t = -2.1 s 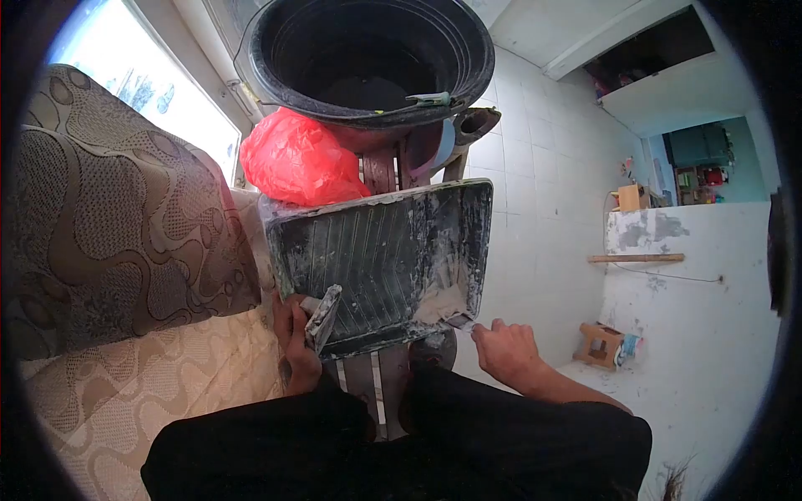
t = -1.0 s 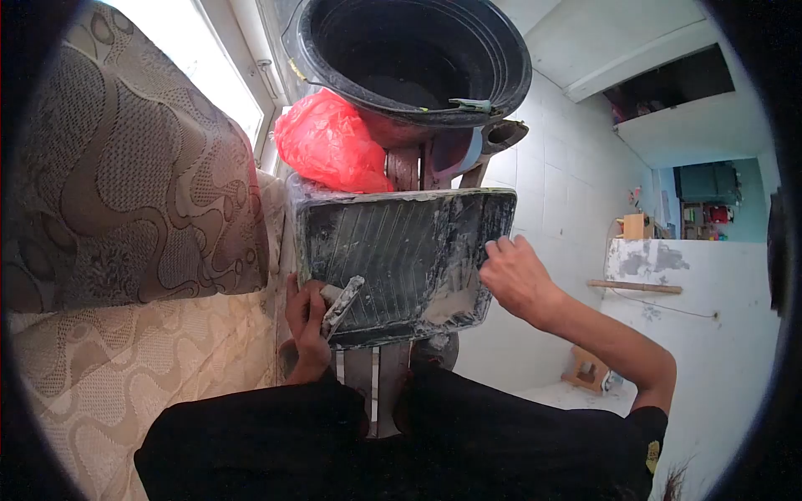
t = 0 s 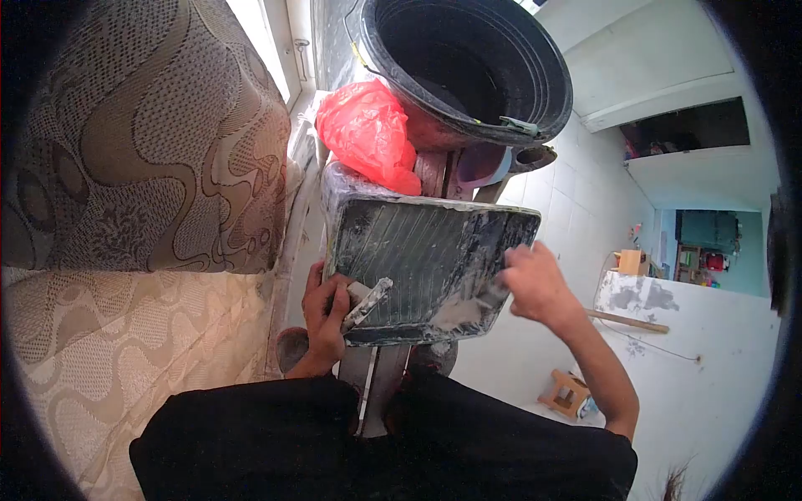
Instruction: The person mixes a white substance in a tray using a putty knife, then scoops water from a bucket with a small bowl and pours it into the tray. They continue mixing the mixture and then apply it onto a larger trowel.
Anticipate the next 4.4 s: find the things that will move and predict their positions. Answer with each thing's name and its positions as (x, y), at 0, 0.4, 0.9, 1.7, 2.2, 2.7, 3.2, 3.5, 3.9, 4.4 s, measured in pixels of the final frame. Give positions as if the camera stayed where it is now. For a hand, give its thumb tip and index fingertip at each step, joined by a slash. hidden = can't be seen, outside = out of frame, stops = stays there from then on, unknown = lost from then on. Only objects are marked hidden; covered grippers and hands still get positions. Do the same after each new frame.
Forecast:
small putty knife: (495, 288) (502, 256) (492, 270) (492, 263) (482, 277) (486, 274) (497, 267) (494, 286) (488, 277) (491, 325)
right hand: (517, 298)/(508, 287) (515, 258)/(505, 258) (503, 271)/(501, 273) (505, 266)/(505, 265) (500, 279)/(495, 276) (509, 277)/(498, 268) (509, 272)/(505, 268) (506, 290)/(502, 287) (507, 282)/(498, 274) (510, 344)/(507, 337)

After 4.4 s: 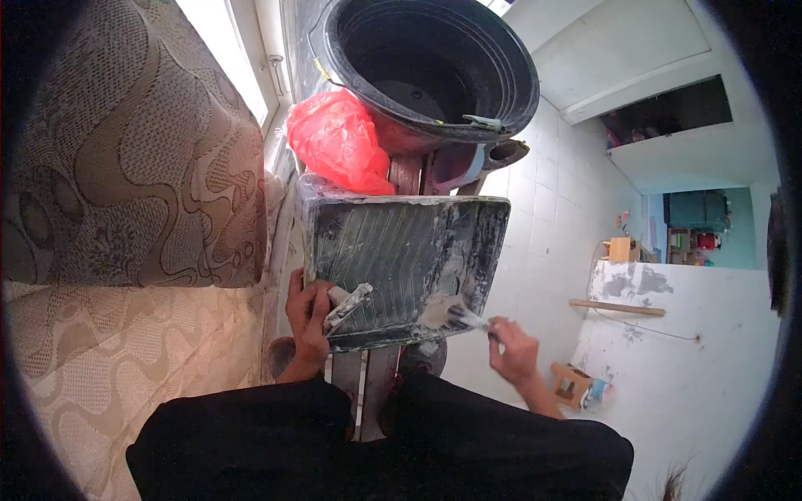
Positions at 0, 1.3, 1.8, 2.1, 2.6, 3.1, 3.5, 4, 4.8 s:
small putty knife: (475, 321) (468, 278) (466, 269) (460, 288) (459, 289) (470, 272) (475, 273) (471, 279) (476, 262)
right hand: (496, 339)/(492, 332) (483, 275)/(483, 274) (480, 272)/(479, 269) (477, 289)/(476, 285) (474, 291)/(474, 286) (486, 265)/(486, 263) (488, 267)/(489, 266) (489, 275)/(486, 270) (497, 270)/(491, 260)

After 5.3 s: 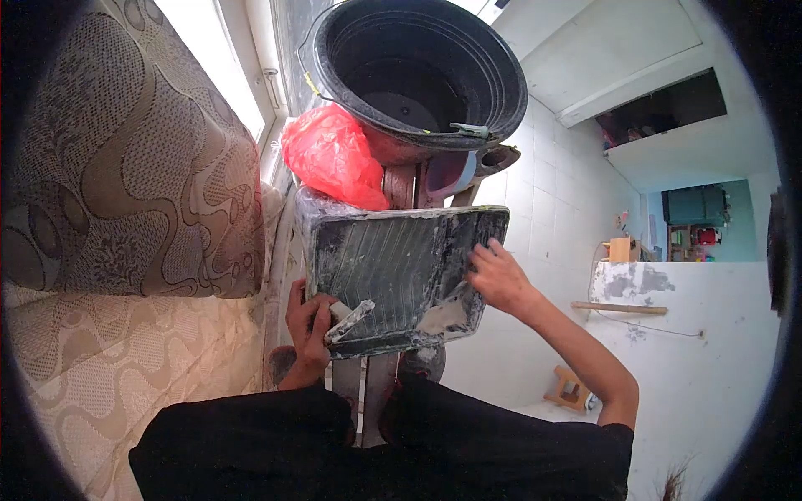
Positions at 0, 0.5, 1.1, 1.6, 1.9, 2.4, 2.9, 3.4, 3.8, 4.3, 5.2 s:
small putty knife: (462, 286) (483, 308) (467, 360) (485, 315) (459, 281) (451, 285) (442, 302) (443, 303) (451, 293) (446, 303) (482, 305)
right hand: (480, 282)/(479, 278) (504, 317)/(495, 307) (473, 381)/(472, 368) (505, 328)/(496, 315) (476, 282)/(471, 278) (471, 283)/(465, 279) (454, 302)/(446, 300) (464, 307)/(452, 302) (475, 299)/(465, 293) (463, 308)/(445, 300) (508, 312)/(496, 305)

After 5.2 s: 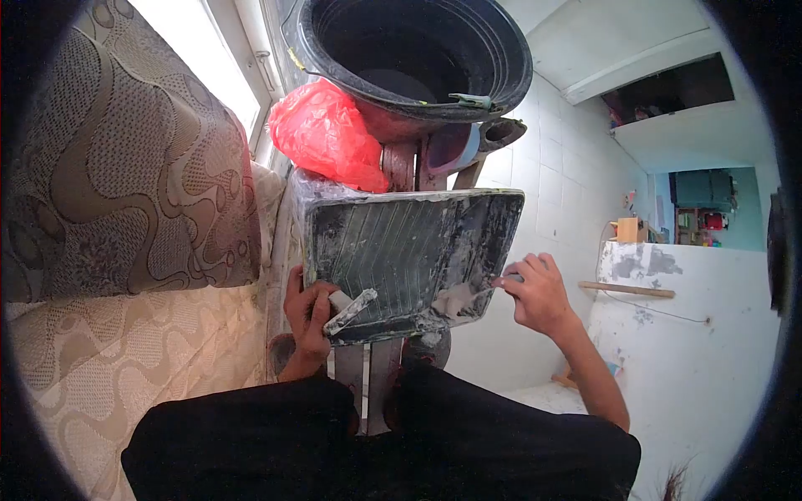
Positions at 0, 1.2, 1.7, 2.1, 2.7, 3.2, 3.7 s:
black paint tray: (409, 264) (407, 263) (406, 262) (401, 255) (397, 244) (408, 244) (408, 244)
small putty knife: (487, 288) (477, 323) (475, 322) (472, 324) (481, 325) (489, 324) (489, 326)
wide plastering trowel: (348, 311) (349, 310) (348, 309) (338, 303) (321, 276) (356, 277) (413, 279)
left hand: (323, 294)/(334, 297) (323, 293)/(333, 292) (323, 291)/(332, 291) (312, 284)/(325, 287) (292, 251)/(306, 240) (332, 246)/(357, 239) (409, 252)/(421, 247)
right hand: (515, 296)/(502, 289) (493, 327)/(493, 329) (481, 332)/(492, 337) (473, 328)/(481, 328) (485, 333)/(488, 327) (496, 335)/(495, 327) (497, 335)/(494, 326)

